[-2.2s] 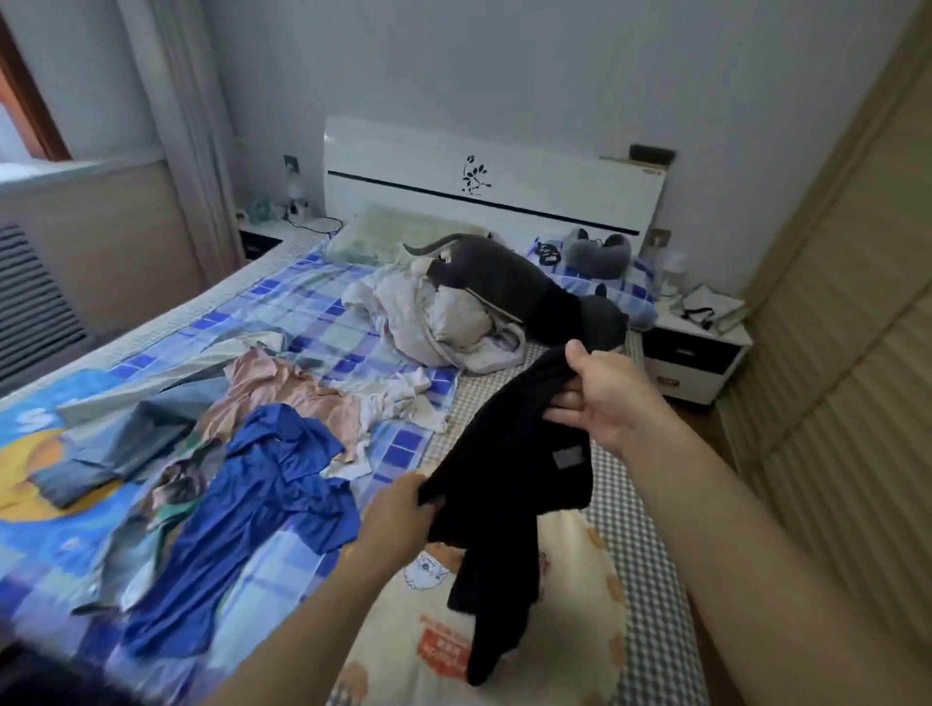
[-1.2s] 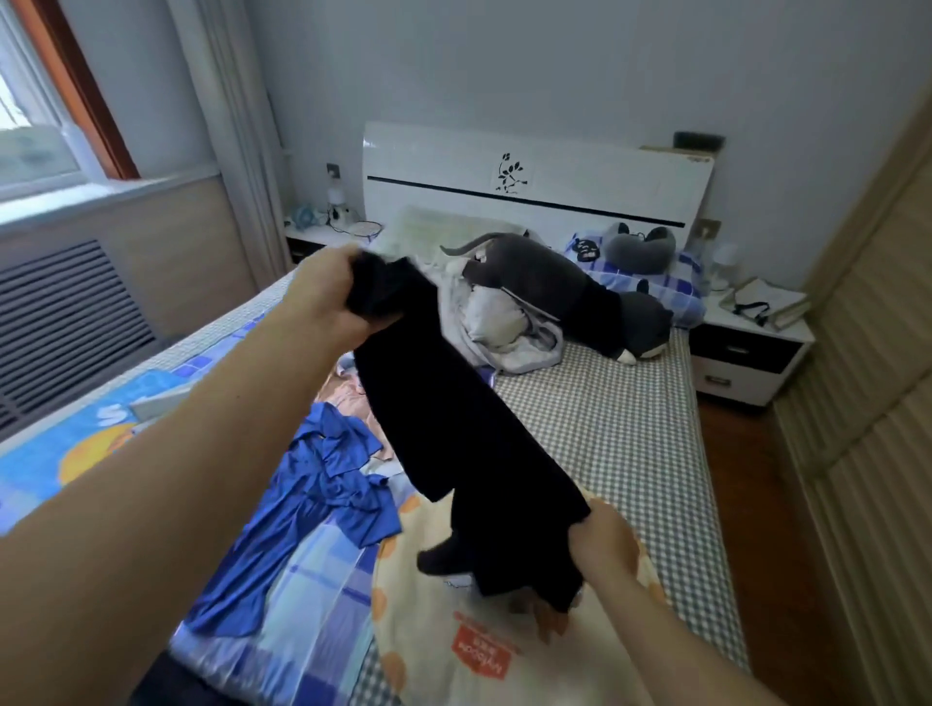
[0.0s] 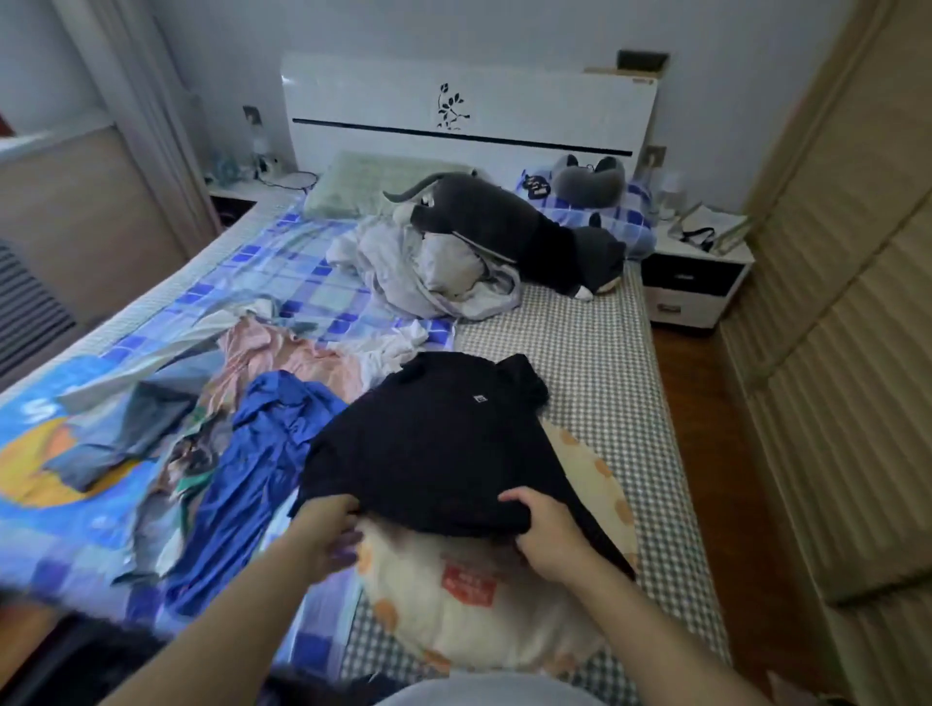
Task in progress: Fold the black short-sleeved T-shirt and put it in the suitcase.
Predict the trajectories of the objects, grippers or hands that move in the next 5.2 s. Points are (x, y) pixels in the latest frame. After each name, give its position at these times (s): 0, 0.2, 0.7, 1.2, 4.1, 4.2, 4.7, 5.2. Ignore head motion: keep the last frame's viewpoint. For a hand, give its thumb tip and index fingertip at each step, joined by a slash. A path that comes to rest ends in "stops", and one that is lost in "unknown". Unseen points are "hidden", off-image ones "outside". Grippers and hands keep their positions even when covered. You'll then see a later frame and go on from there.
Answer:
black short-sleeved T-shirt: (437, 444) (432, 460) (427, 468) (424, 469) (491, 408) (476, 458) (457, 500) (459, 503)
left hand: (362, 500)/(365, 515) (443, 544)/(449, 546) (386, 550)/(396, 532) (370, 537)/(383, 512) (280, 442)/(295, 430) (288, 482)/(296, 476) (253, 574)/(259, 566) (352, 631)/(354, 646)
right hand: (530, 541)/(496, 497) (466, 555)/(438, 518) (499, 548)/(478, 532) (498, 548)/(486, 533) (641, 564)/(635, 535) (615, 622)/(606, 590) outside/(565, 703) (639, 703)/outside

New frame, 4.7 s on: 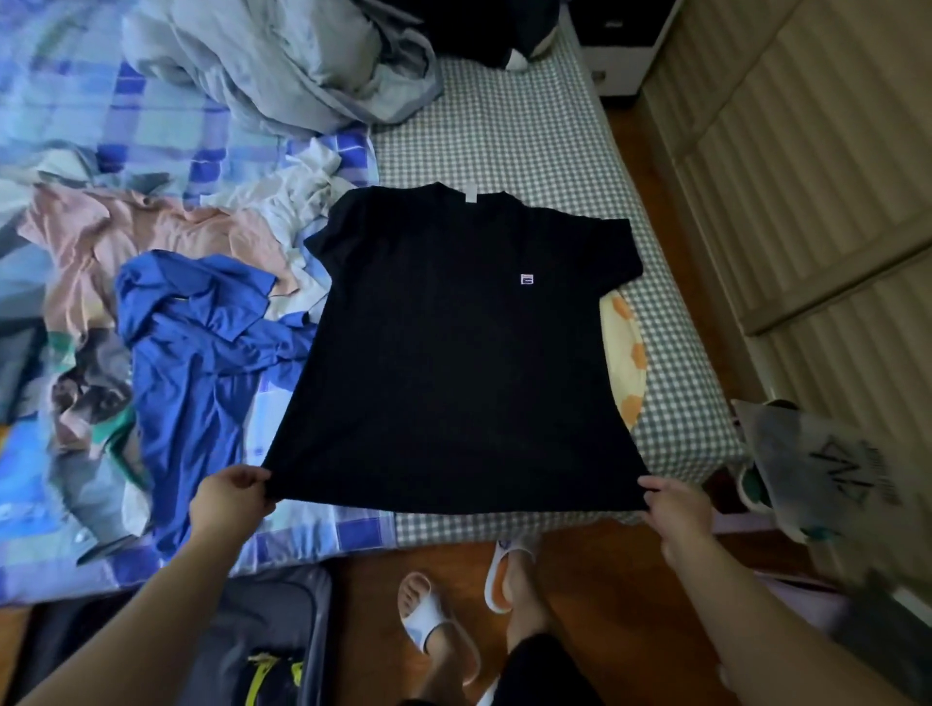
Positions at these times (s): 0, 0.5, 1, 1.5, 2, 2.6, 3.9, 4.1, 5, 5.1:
black short-sleeved T-shirt: (459, 345) (462, 348) (462, 348) (464, 341) (462, 343) (468, 334) (441, 353) (444, 363) (439, 350) (436, 346)
left hand: (269, 497)/(270, 487) (410, 507)/(417, 519) (604, 423)/(606, 420) (611, 412)/(594, 400) (618, 423)/(603, 423) (574, 476)/(571, 459) (532, 535)/(536, 543) (545, 548)/(532, 584) (447, 250)/(444, 261) (446, 253)/(439, 264)
right hand: (648, 504)/(635, 490) (694, 466)/(692, 481) (655, 283)/(648, 282) (646, 266)/(649, 265) (637, 277)/(634, 279) (616, 202)/(596, 213) (559, 249)/(553, 217) (569, 234)/(550, 229) (540, 232)/(550, 242) (540, 226)/(549, 238)

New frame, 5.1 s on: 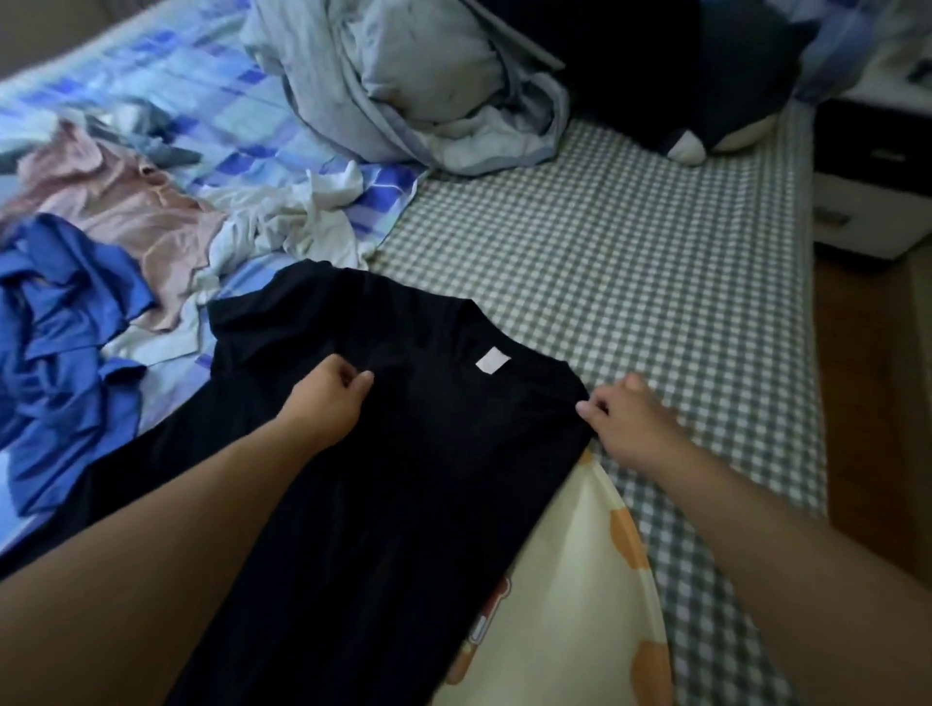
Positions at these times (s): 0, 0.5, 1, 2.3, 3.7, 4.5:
black short-sleeved T-shirt: (342, 495) (344, 512) (299, 557) (232, 578) (213, 597) (168, 602)
left hand: (371, 372)/(356, 384) (358, 385)/(353, 398) (334, 462)/(310, 448) (247, 651)/(223, 682) outside outside
right hand: (582, 395)/(592, 421) (560, 387)/(564, 390) (452, 369)/(463, 338) (551, 395)/(561, 383) (295, 568)/(277, 546) (306, 562)/(292, 544)

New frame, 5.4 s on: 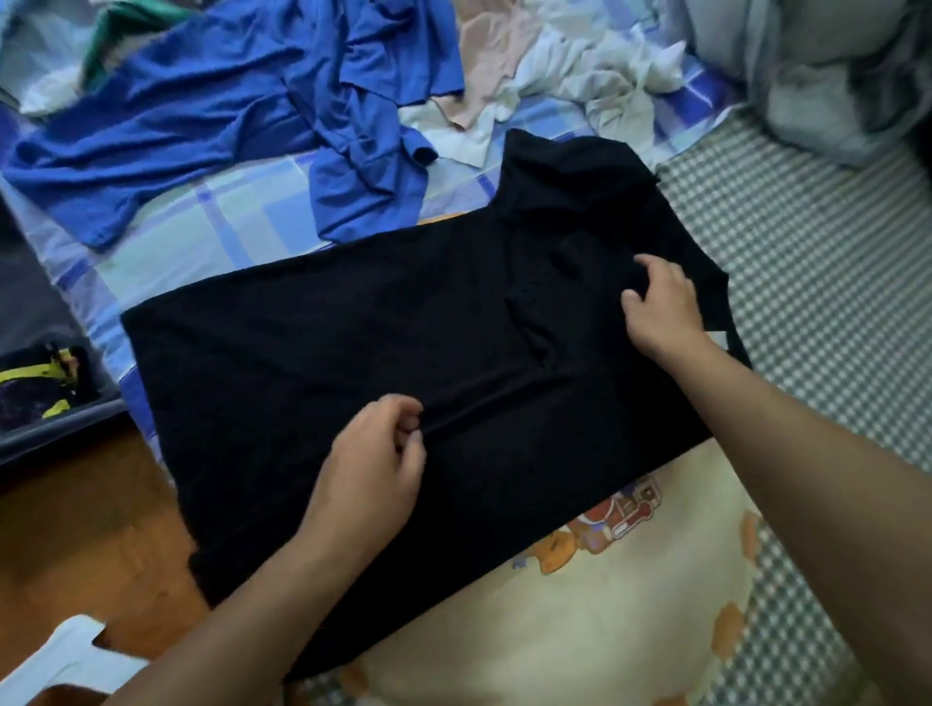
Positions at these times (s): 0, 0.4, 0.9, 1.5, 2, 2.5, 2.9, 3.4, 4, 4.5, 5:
black short-sleeved T-shirt: (422, 386) (477, 395) (449, 361) (444, 364) (435, 371) (603, 485) outside outside (495, 382) (435, 441) (473, 447)
left hand: (414, 431)/(420, 406) (536, 289)/(517, 280) (546, 395)/(566, 349) (542, 373)/(548, 362) (437, 609)/(433, 552) (101, 679)/(177, 615) unknown
right hand: (629, 292)/(639, 259) (623, 243)/(620, 238) (748, 407)/(718, 392) (694, 301)/(697, 295) (694, 398)/(702, 397) outside/(903, 635) unknown

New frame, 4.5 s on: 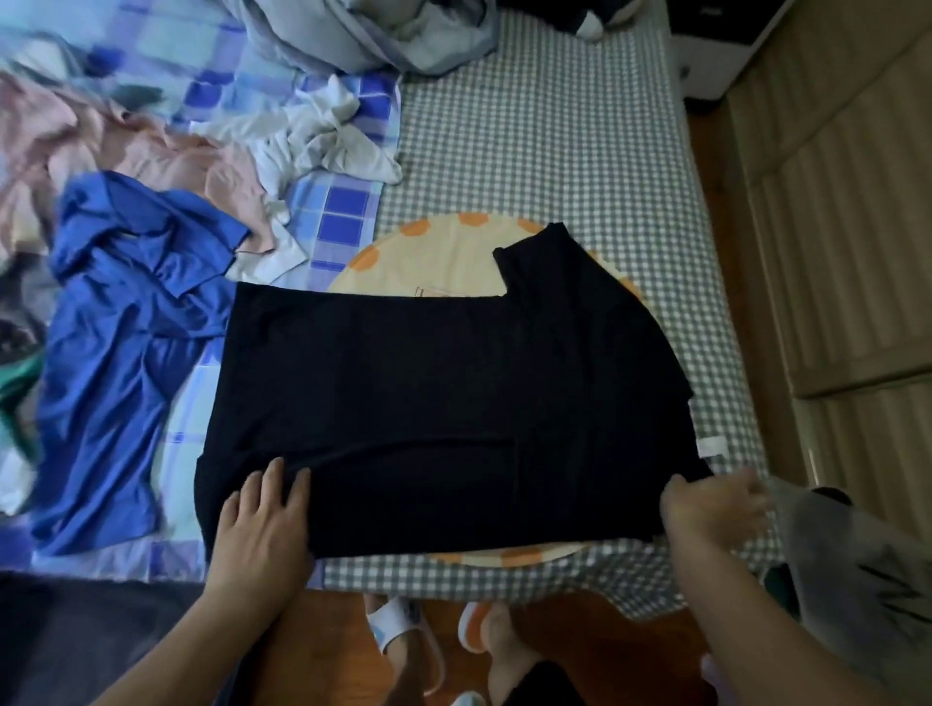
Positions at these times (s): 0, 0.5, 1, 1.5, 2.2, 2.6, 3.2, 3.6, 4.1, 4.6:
black short-sleeved T-shirt: (444, 415) (469, 401) (486, 384) (453, 395) (464, 460) (459, 463) (484, 464) (483, 462) (470, 465) (428, 464)
left hand: (276, 588)/(289, 505) (508, 291)/(491, 271) (496, 251)/(492, 264) (334, 355)/(343, 326) (231, 486)/(241, 468) (214, 531)/(220, 494) (166, 576)/(165, 580) (235, 469)/(228, 486) (215, 459)/(208, 473) (503, 521)/(504, 522)
right hand: (679, 482)/(737, 472) (596, 259)/(601, 247) (598, 234)/(601, 237) (539, 260)/(537, 236) (645, 506)/(648, 497) (670, 529)/(664, 506) (535, 543)/(526, 473) (528, 522)/(527, 470) (535, 539)/(529, 471) (666, 528)/(691, 510)

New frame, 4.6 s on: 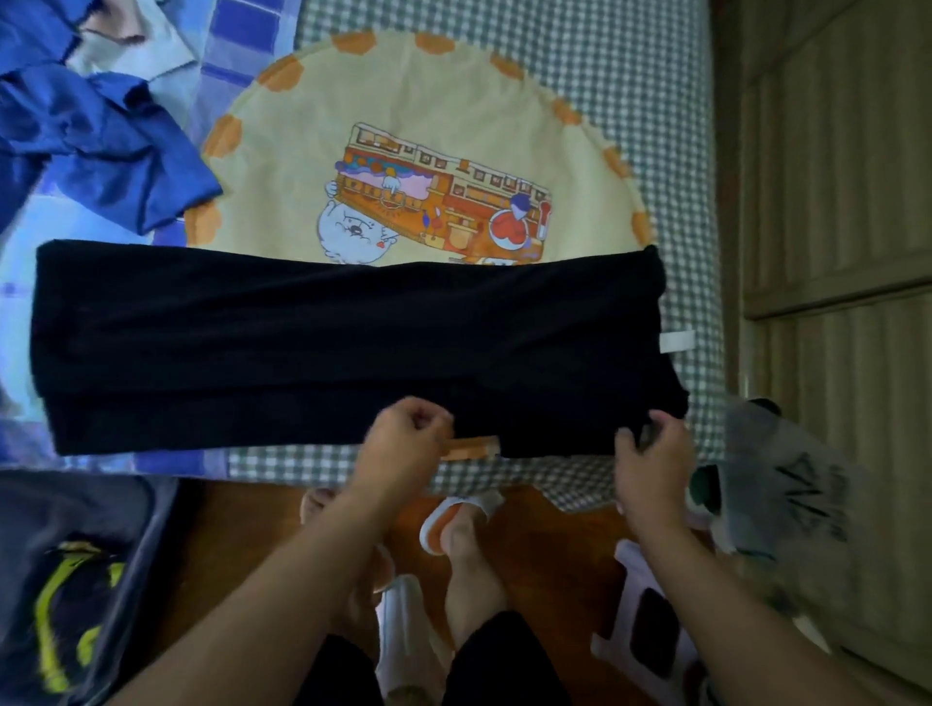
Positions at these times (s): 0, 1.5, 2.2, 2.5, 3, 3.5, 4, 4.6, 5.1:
black short-sleeved T-shirt: (364, 354) (402, 352) (416, 349) (406, 353) (391, 354) (410, 348) stops
left hand: (445, 413)/(447, 414) (205, 238)/(169, 232) (298, 299)/(264, 246) (323, 326)/(297, 279) (518, 454)/(556, 404) (528, 296)/(525, 307) (493, 339)/(488, 357) (495, 338)/(494, 359) (507, 338)/(502, 323)
right hand: (622, 428)/(649, 411) (605, 308)/(618, 255) (656, 264)/(692, 240) (574, 321)/(587, 288) (630, 439)/(609, 362) (626, 337)/(629, 305) (648, 302)/(636, 316) (625, 281)/(613, 290) (626, 304)/(605, 280)

